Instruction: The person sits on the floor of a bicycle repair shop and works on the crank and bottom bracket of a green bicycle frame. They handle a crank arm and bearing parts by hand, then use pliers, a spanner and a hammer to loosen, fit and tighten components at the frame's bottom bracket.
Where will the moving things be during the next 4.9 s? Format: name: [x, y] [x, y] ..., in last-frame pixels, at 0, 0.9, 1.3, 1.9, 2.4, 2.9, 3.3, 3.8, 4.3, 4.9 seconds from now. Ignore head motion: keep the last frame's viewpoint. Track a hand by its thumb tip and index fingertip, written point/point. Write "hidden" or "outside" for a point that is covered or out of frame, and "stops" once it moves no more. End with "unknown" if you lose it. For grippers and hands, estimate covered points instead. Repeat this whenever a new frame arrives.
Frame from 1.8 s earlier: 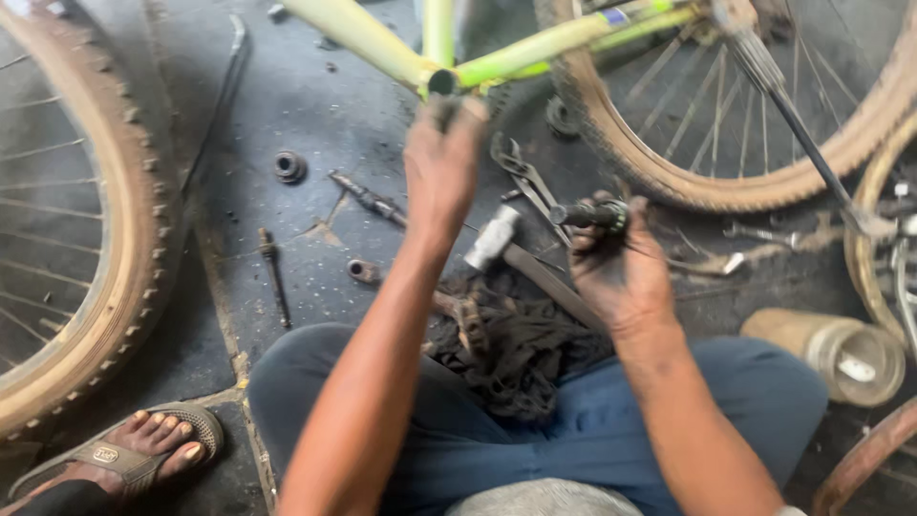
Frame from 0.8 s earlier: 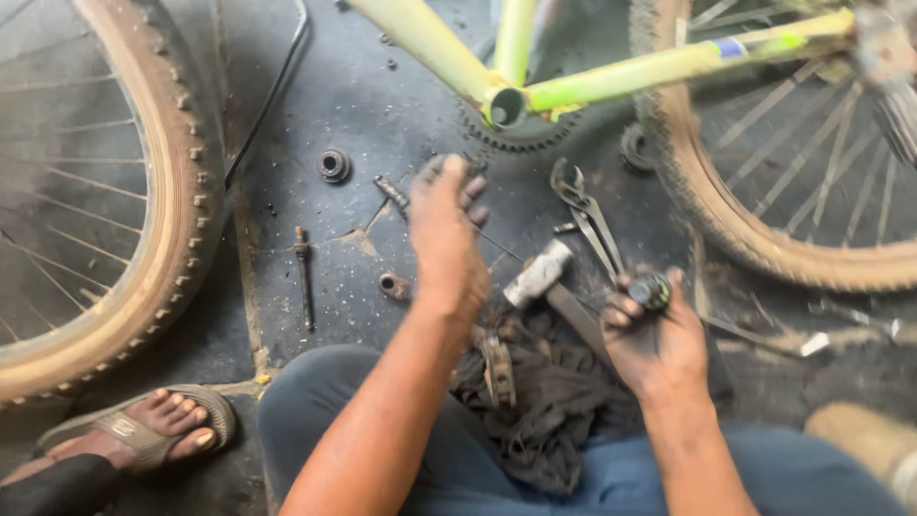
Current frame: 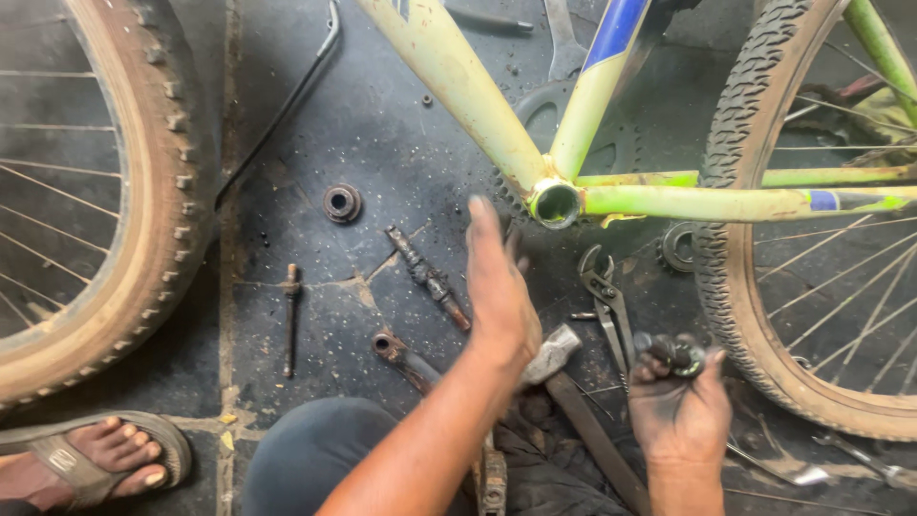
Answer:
black bottom bracket axle with threaded cup: [671, 353] [595, 210] [562, 209] [551, 207] [562, 209] [575, 198] [579, 194] [575, 196] [575, 194] [552, 204]
left hand: [475, 211]/[485, 201] [485, 181]/[520, 163] [478, 179]/[527, 158] [476, 180]/[528, 160] [473, 177]/[523, 159] [474, 168]/[525, 142] stops
right hand: [727, 348]/[687, 340] [645, 208]/[658, 193] [571, 206]/[599, 185] [543, 202]/[570, 180] [531, 229]/[566, 185] [563, 225]/[569, 173] [566, 221]/[582, 178] [562, 212]/[577, 174] [554, 200]/[588, 176] [573, 223]/[537, 201]

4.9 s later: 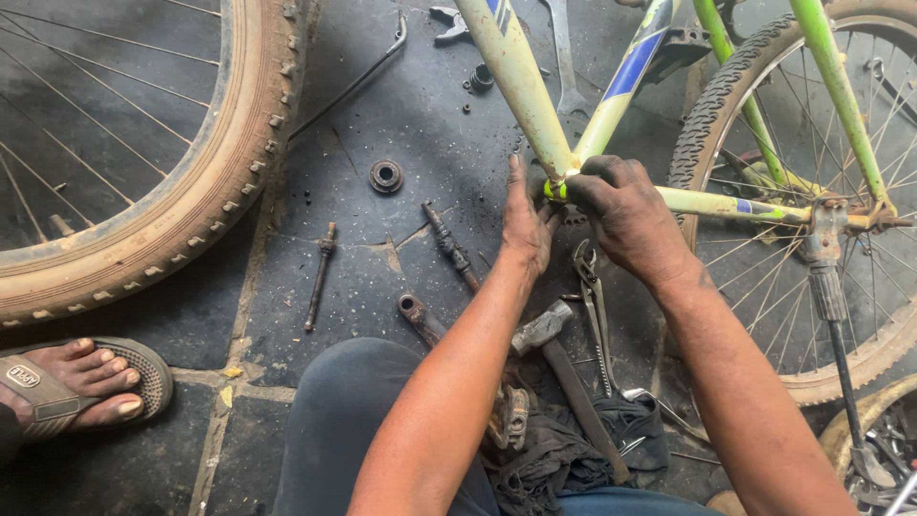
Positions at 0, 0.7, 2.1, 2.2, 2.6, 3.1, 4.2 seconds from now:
right hand: [590, 205]/[568, 183] [595, 205]/[569, 182] [567, 197]/[604, 185] [564, 201]/[603, 180] [567, 196]/[596, 181] [563, 198]/[592, 178] [565, 201]/[601, 171]

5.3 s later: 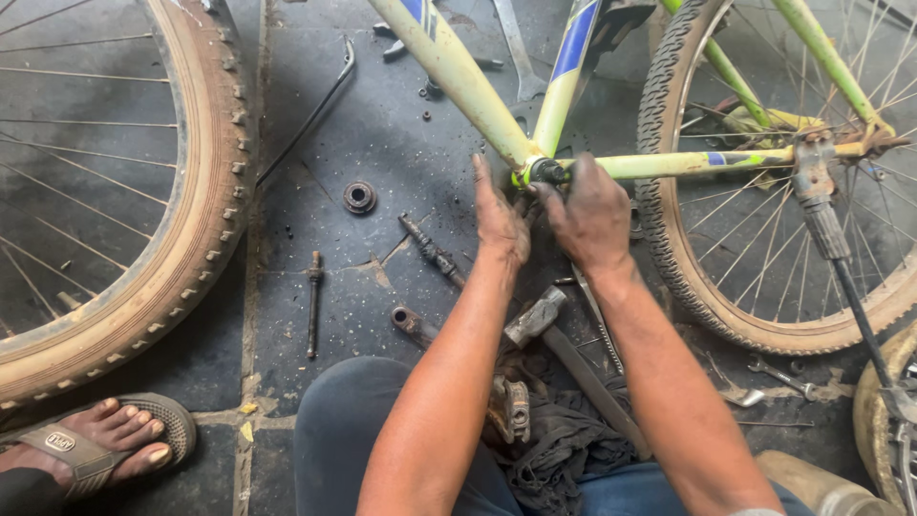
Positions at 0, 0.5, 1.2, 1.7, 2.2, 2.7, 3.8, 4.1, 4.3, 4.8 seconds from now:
right hand: [537, 188]/[568, 175] [528, 184]/[549, 161] [545, 186]/[538, 168] [540, 189]/[558, 160] [545, 198]/[552, 158] [538, 184]/[563, 169] [533, 188]/[558, 169] [532, 197]/[549, 153] [530, 184]/[555, 162] [523, 180]/[552, 160]

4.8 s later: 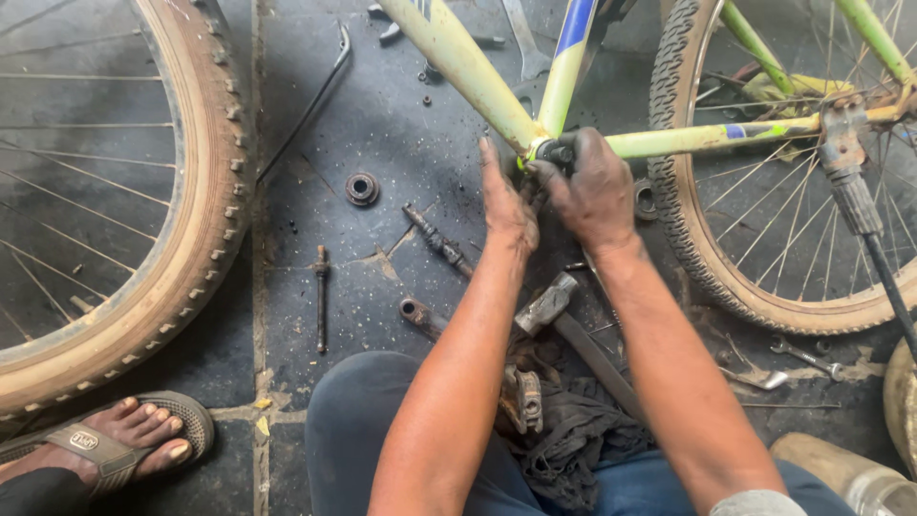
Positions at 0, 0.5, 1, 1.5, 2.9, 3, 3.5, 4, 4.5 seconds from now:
left hand: [477, 143]/[525, 138] [476, 143]/[522, 139] [478, 144]/[520, 140] [478, 142]/[524, 137] [489, 140]/[519, 126] [496, 135]/[529, 124] [511, 133]/[564, 127] [508, 142]/[544, 127] [491, 143]/[532, 129]
right hand: [529, 164]/[559, 141] [535, 163]/[570, 144] [533, 175]/[563, 134] [537, 167]/[557, 140] [550, 152]/[577, 143] [549, 153]/[574, 141] [568, 165]/[581, 137] [562, 146]/[587, 126] [547, 157]/[563, 138]

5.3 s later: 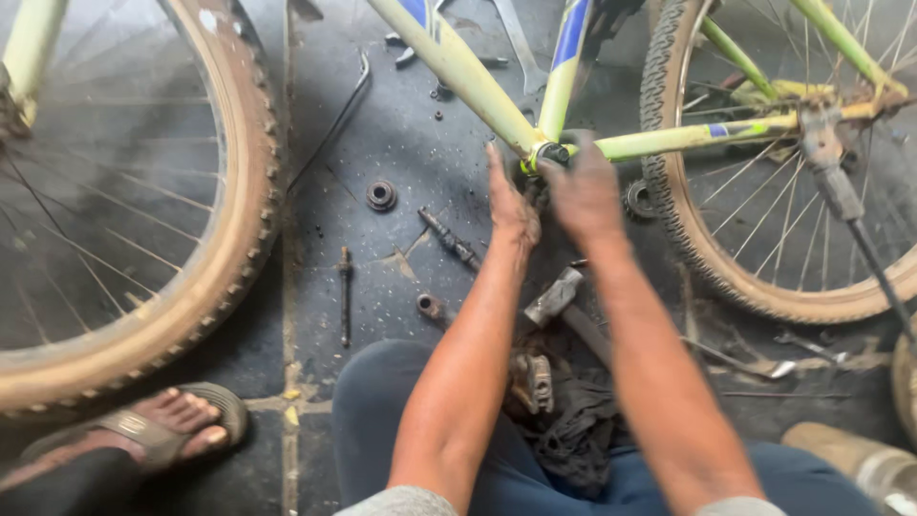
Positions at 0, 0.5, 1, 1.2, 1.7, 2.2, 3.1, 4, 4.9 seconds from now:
silver slip-joint pliers: [602, 272] [602, 261] [615, 268] [604, 272] [595, 274] [592, 268] [527, 310] outside [592, 431]
left hand: [485, 143]/[528, 141] [479, 150]/[507, 152] [476, 151]/[510, 156] [477, 151]/[509, 157] [483, 150]/[515, 155] [485, 147]/[516, 154] [503, 255]/[515, 265] [598, 479]/[609, 447] [566, 409]/[576, 363]
right hand: [543, 168]/[567, 142] [596, 297]/[622, 277] [600, 276]/[588, 266] [598, 287]/[582, 272] [601, 312]/[578, 276] [595, 305]/[576, 268] [614, 271]/[618, 248] [665, 515]/[658, 497] [613, 472]/[591, 429]

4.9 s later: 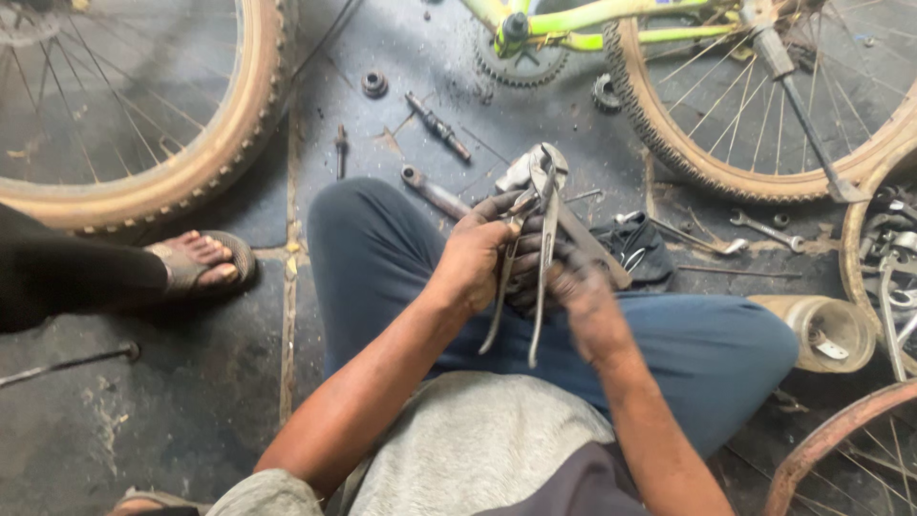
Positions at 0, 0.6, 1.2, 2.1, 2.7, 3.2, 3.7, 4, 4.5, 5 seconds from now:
silver slip-joint pliers: [532, 236] [537, 132] [537, 114] [533, 102] [536, 101] [545, 93] [530, 102] [507, 92] [517, 109] [534, 101]
left hand: [515, 231]/[527, 197] [532, 101]/[535, 96] [517, 84]/[525, 82] [502, 58]/[514, 73] [491, 21]/[507, 49] [494, 20]/[506, 41] [491, 18]/[502, 40] [493, 23]/[499, 48] stops
right hand: [547, 266]/[534, 244] [564, 164]/[565, 160] [551, 146]/[552, 153] [554, 125]/[521, 142] [539, 111]/[512, 148] [557, 107]/[536, 139] [535, 115]/[508, 143] [499, 100]/[488, 123] [505, 132]/[494, 151] [535, 123]/[522, 146]

